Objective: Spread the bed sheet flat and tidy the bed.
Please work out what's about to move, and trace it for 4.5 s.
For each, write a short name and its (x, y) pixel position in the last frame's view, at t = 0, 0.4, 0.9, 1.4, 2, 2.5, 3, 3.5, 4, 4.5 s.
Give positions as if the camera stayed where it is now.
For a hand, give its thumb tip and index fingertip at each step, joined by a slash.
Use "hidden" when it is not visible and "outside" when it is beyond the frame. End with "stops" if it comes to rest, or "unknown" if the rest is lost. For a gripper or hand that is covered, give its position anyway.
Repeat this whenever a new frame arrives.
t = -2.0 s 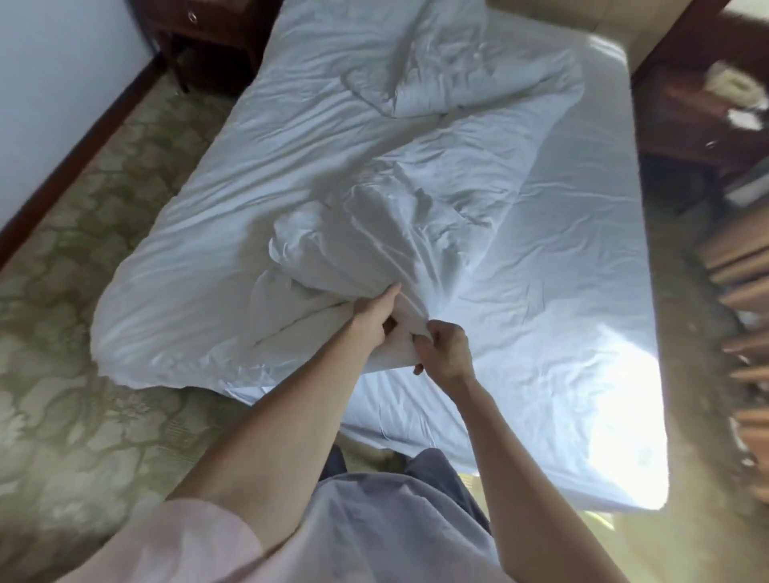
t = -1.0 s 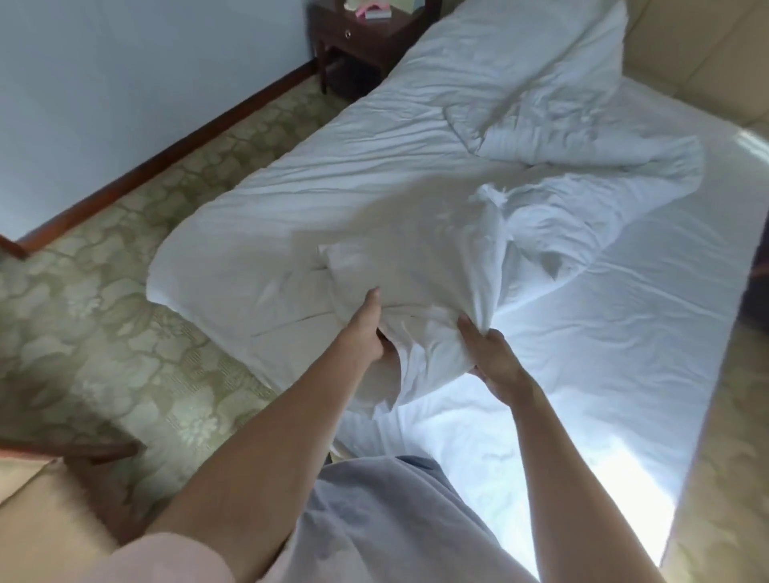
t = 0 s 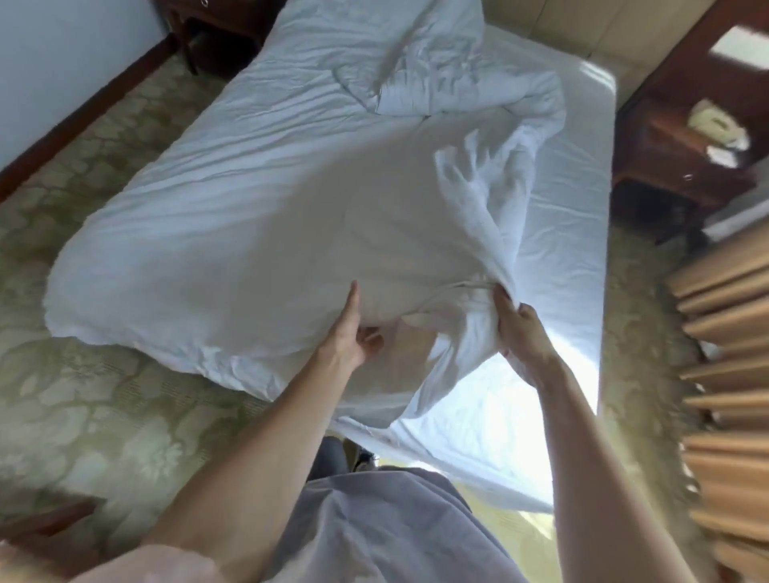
white duvet with cover: (348, 174) (365, 194) (487, 236) (505, 250) (563, 268) (767, 304) outside outside outside outside
left hand: (362, 278)/(381, 310) (416, 301)/(421, 288) (607, 408)/(603, 428) (539, 394)/(501, 416) (585, 383)/(573, 373) outside/(759, 474) outside/(741, 501) outside outside outside
right hand: (491, 284)/(475, 311) (521, 366)/(526, 394) (561, 357)/(574, 371) (694, 359)/(642, 355) (645, 410)/(656, 430) (715, 442)/(655, 420) outside outside outside outside

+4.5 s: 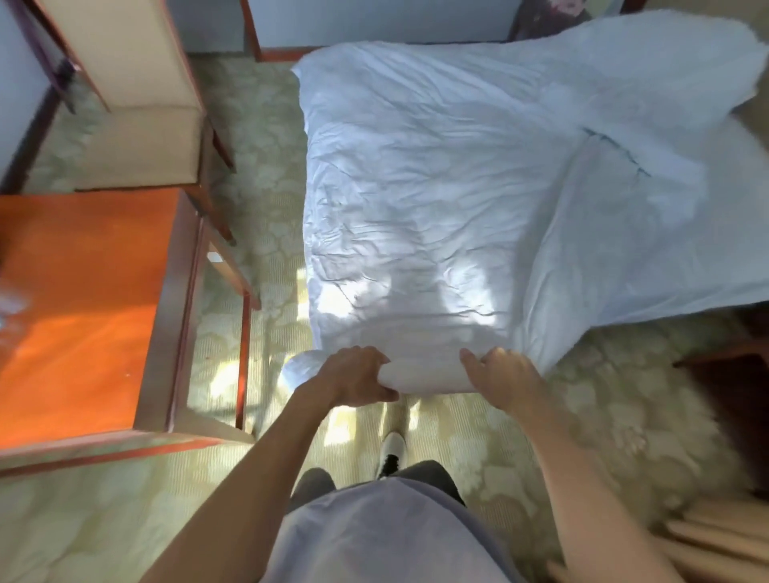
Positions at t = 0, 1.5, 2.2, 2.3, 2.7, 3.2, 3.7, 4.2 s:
white duvet with cover: (505, 180) (484, 162) (484, 162) (484, 162) (484, 162) (484, 162) (484, 162) (507, 190)
left hand: (398, 395)/(389, 376) (599, 367)/(597, 367) (695, 237)/(695, 231) (698, 215)/(699, 209) (678, 170)/(679, 164) (676, 150)/(678, 146) (633, 162)/(627, 164) (599, 194)/(569, 199)
right hand: (467, 351)/(481, 369) (728, 376)/(740, 378) outside outside (751, 179)/(765, 174) (720, 144)/(735, 138) (663, 156)/(661, 155) (607, 183)/(584, 160)

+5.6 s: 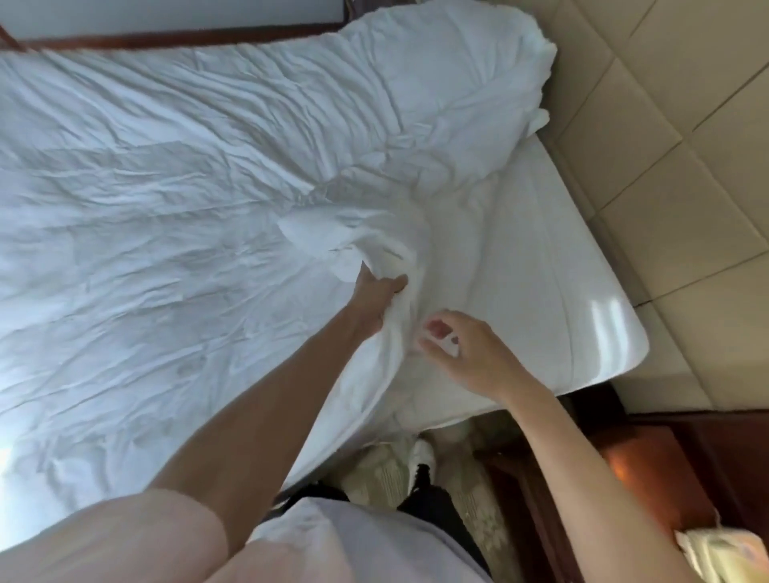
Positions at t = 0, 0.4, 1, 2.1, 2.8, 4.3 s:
white duvet with cover: (264, 216) (348, 257) (392, 325) (493, 331) (661, 357) (744, 343)
left hand: (407, 283)/(392, 260) (535, 373)/(526, 336) (485, 352)/(499, 369) (710, 426)/(640, 390) outside outside
right hand: (419, 338)/(421, 327) (467, 318)/(490, 292) (626, 382)/(645, 423) outside/(759, 410) outside/(767, 434) outside

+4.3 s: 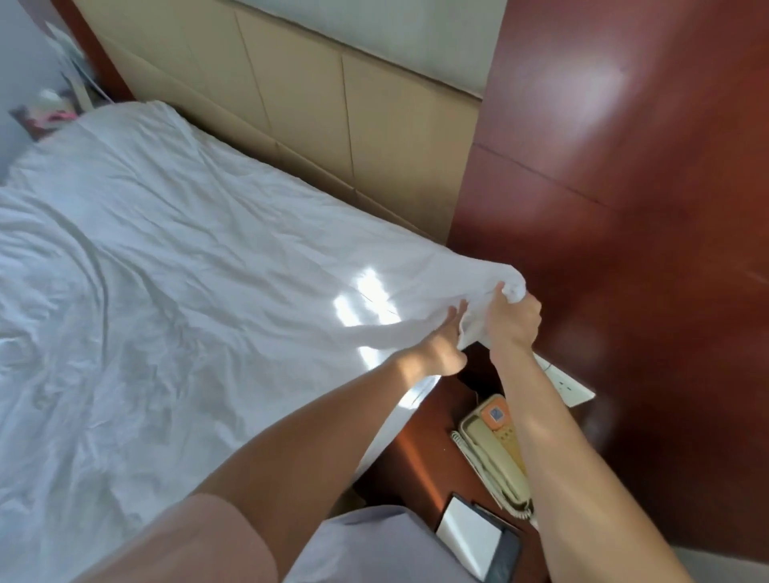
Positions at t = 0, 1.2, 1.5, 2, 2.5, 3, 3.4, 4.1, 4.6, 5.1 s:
white duvet with cover: (156, 313) outside outside outside outside outside outside (64, 356) stops
left hand: (451, 353)/(454, 298) (192, 369)/(235, 370) (154, 330)/(158, 325) (31, 224)/(31, 228) outside outside (28, 97)/(35, 104) (120, 208)/(125, 209) (60, 308)/(70, 313) outside
right hand: (505, 286)/(504, 289) (252, 209)/(244, 215) (276, 175)/(273, 183) (233, 122)/(233, 130) (191, 81)/(181, 90) (170, 74)/(160, 84) (191, 65)/(192, 72) (204, 162)/(204, 166) (174, 236)/(181, 243) (90, 384)/(94, 387)

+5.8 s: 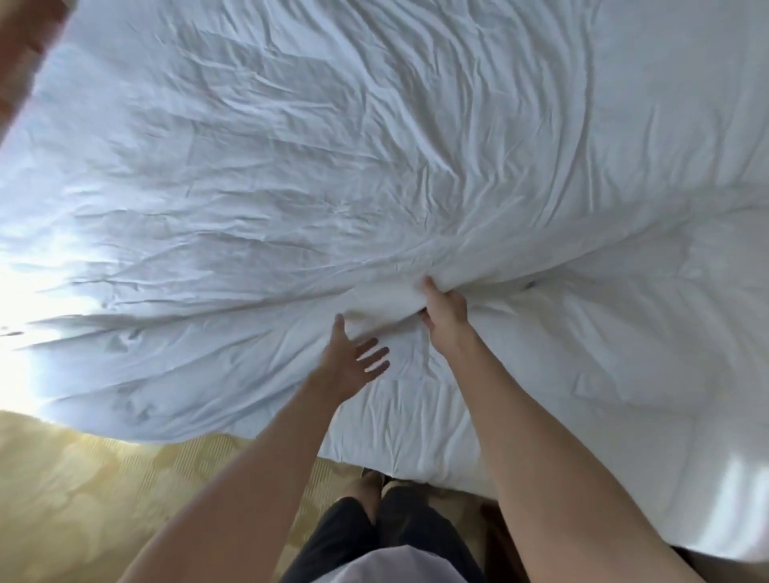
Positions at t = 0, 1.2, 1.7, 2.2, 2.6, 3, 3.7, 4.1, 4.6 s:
white duvet with cover: (408, 222) (388, 170) (371, 172) (371, 172) (371, 172) (43, 202) outside outside outside
left hand: (348, 315)/(371, 333) (243, 163)/(255, 167) (157, 280)/(166, 285) (83, 364)/(101, 367) (1, 396)/(17, 391) outside outside outside outside
right hand: (420, 280)/(420, 283) (371, 126)/(361, 113) (299, 253)/(295, 257) (183, 329)/(184, 337) (75, 369)/(114, 368) outside outside outside outside

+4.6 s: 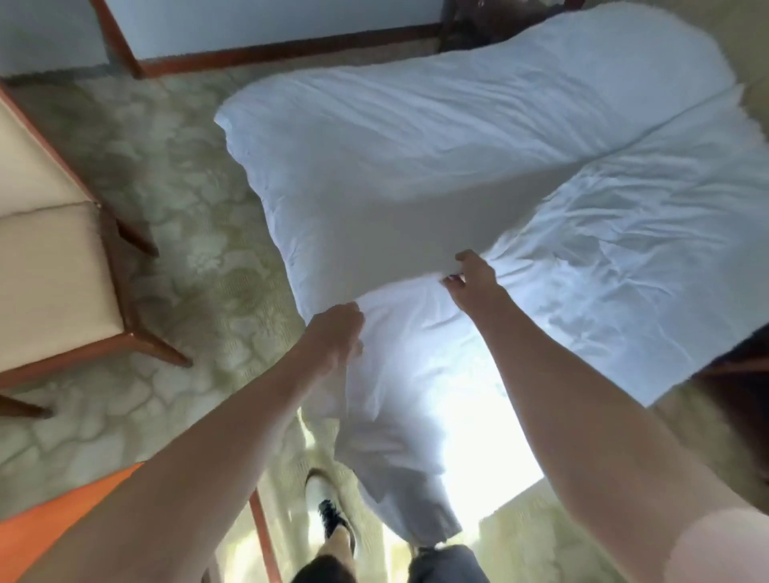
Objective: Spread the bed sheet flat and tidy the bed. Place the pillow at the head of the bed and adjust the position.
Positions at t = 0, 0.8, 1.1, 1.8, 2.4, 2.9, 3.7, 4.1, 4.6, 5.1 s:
white duvet with cover: (505, 228) (502, 166) (484, 142) (435, 98) (519, 196) stops
left hand: (356, 336)/(349, 337) (335, 234)/(337, 239) (319, 222)/(321, 218) (388, 162)/(405, 159) (302, 127)/(300, 138) (265, 49)/(266, 53) outside outside outside outside
right hand: (457, 258)/(459, 258) (324, 295)/(370, 266) (341, 261)/(349, 245) (330, 218)/(350, 220) (327, 189)/(323, 192) (315, 82)/(316, 91) outside outside outside outside

